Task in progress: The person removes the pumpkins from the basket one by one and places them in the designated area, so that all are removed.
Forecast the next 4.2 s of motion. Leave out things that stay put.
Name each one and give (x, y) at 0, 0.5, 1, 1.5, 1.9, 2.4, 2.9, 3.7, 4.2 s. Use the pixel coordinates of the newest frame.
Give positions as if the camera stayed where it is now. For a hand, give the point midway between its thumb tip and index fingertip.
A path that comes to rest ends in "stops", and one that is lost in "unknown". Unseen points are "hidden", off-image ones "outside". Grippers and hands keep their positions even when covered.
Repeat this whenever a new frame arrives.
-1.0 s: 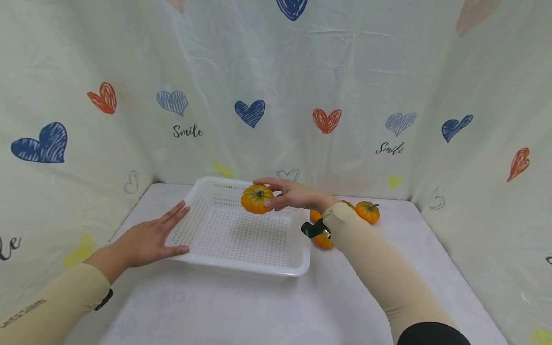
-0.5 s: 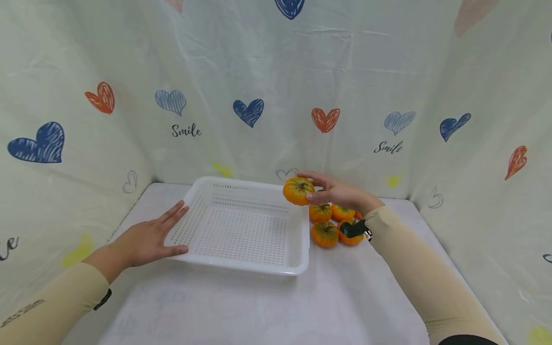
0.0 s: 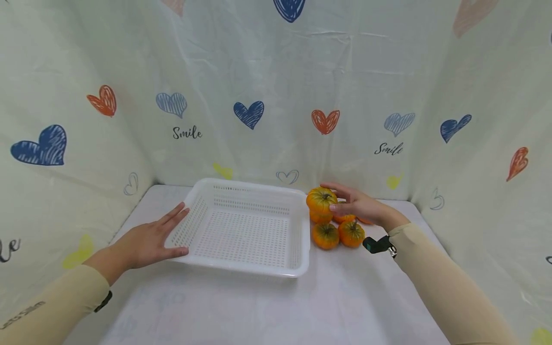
small orange pumpkin: (322, 201) (347, 209) (370, 217) (380, 225) (379, 231) (377, 234) (375, 233) (376, 232) hidden
right hand: (323, 198) (351, 205) (374, 214) (382, 223) (380, 229) stops

